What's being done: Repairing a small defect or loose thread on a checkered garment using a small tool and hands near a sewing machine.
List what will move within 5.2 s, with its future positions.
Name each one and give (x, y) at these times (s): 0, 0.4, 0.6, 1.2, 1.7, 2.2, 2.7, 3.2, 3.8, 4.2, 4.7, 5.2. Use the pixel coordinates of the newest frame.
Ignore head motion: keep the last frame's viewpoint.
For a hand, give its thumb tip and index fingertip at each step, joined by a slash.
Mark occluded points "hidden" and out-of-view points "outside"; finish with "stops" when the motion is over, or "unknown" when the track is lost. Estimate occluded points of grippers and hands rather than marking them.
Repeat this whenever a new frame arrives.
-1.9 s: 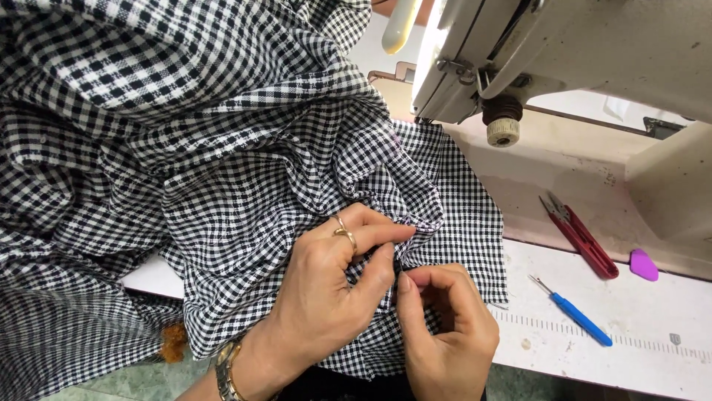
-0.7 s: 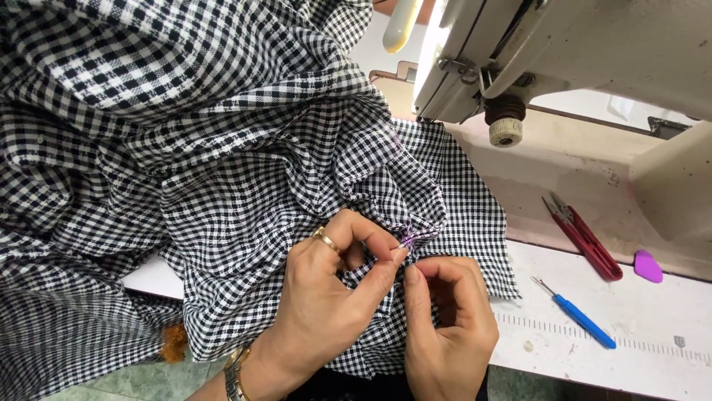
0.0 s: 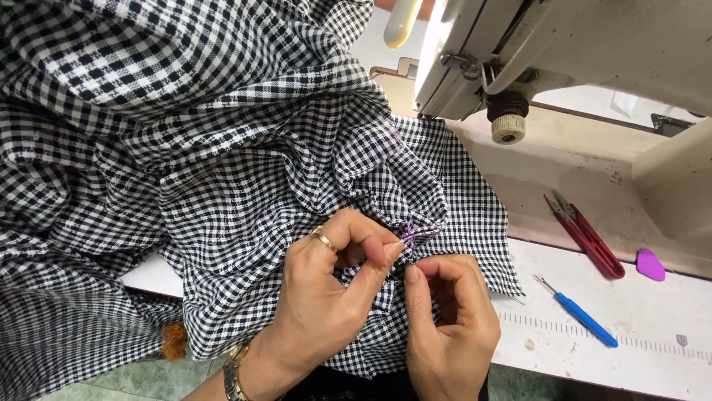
left hand: (396, 250)/(379, 260) (396, 254)/(378, 265) (395, 256)/(378, 269) (396, 257)/(377, 269) (395, 258)/(376, 270) (395, 256)/(378, 270) (391, 258)/(375, 272) (386, 255)/(377, 279) (388, 262)/(375, 277) (383, 267)/(378, 261) (385, 257)/(391, 243) (385, 256)/(390, 243)
right hand: (413, 270)/(414, 275) (415, 270)/(416, 275) (415, 268)/(416, 274) (415, 269)/(416, 275) (414, 269)/(416, 275) (415, 268)/(418, 271) (407, 270)/(415, 270) (416, 276)/(416, 230) (416, 264)/(410, 248) (419, 263)/(410, 249) (423, 264)/(410, 247) (428, 263)/(411, 245)

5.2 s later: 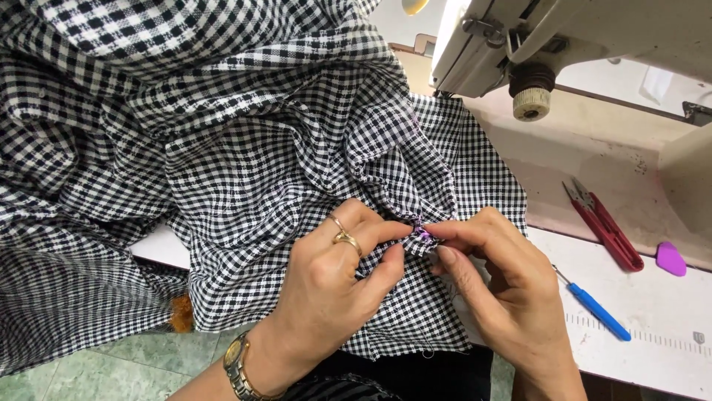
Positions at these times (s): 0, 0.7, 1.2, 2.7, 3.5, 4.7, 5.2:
black-and-white checkered garment: (243, 156) (244, 155) (244, 157) (244, 155) (246, 154) (222, 156) (224, 160)
left hand: (401, 241)/(407, 227) (401, 241)/(407, 227) (402, 242)/(409, 232) (373, 262)/(393, 236) (393, 266)/(394, 230) (363, 260)/(368, 262) unknown
right hand: (445, 249)/(428, 230) (446, 251)/(428, 228) (448, 255)/(428, 232) (452, 254)/(423, 233) (448, 253)/(422, 233) (540, 268)/(517, 250) unknown

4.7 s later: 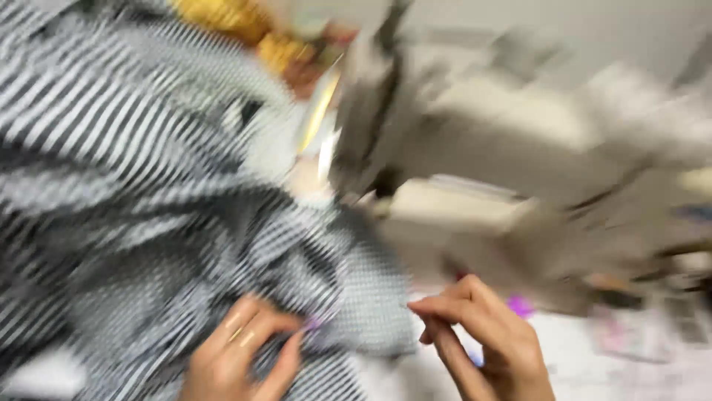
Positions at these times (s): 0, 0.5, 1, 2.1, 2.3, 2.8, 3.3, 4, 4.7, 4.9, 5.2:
black-and-white checkered garment: (167, 251) (169, 254) (170, 256) (173, 251) (171, 252) (171, 254) (165, 258) (144, 272) (158, 266) (155, 268) (153, 270)
right hand: (426, 321)/(409, 308) outside unknown

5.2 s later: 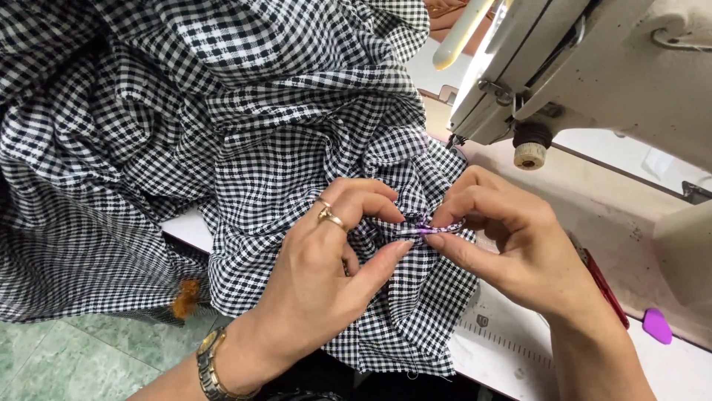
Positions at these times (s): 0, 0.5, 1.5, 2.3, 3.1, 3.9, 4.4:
left hand: (406, 244)/(398, 224) (419, 243)/(401, 233) (412, 238)/(396, 243) (412, 231)/(409, 223) (411, 244)/(416, 233) (420, 233)/(412, 225) (422, 238)/(419, 239)

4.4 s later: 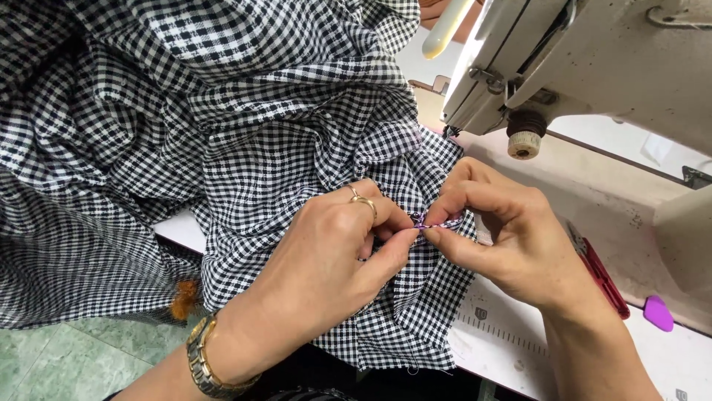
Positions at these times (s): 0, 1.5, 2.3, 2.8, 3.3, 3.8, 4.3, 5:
black-and-white checkered garment: (261, 164) (248, 162) (246, 165) (249, 164) (253, 161) stops
left hand: (416, 236)/(413, 237) (395, 229)/(396, 236) (397, 238)/(395, 244) (397, 240)/(398, 244) (397, 240)/(397, 244) (396, 244)/(400, 243) (398, 248)/(400, 241) (400, 244)/(406, 235)
right hand: (426, 231)/(429, 234) (448, 272)/(451, 266) (403, 251)/(408, 247) (409, 250)/(411, 256) (411, 255)/(421, 250) (412, 252)/(412, 243) (419, 246)/(419, 254) (427, 257)/(429, 261)

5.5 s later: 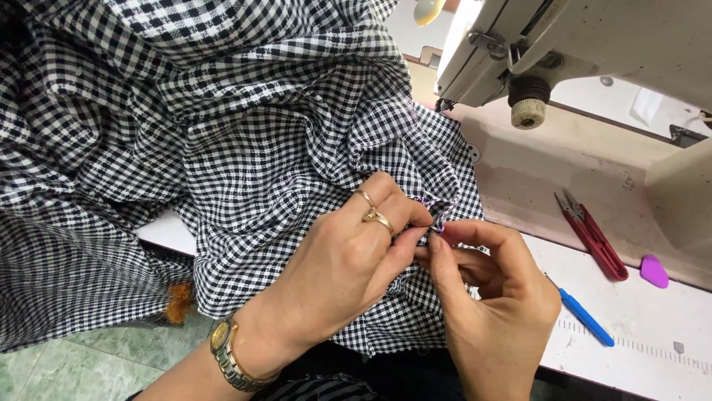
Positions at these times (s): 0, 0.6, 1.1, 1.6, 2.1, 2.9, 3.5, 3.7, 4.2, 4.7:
left hand: (417, 231)/(422, 224) (417, 229)/(425, 222) (410, 238)/(401, 213) (409, 234)/(412, 223) (404, 235)/(413, 223) (398, 236)/(408, 223) (397, 236)/(409, 221) (405, 237)/(411, 225) (411, 236)/(405, 235) (402, 231)/(397, 230)
right hand: (435, 240)/(448, 236) (436, 239)/(437, 242) (442, 235)/(444, 247) (428, 237)/(427, 246) (426, 235)/(422, 242) (421, 236)/(419, 245) (425, 227)/(420, 234) (431, 223)/(421, 234) (427, 226)/(419, 234) (438, 225)/(432, 216)

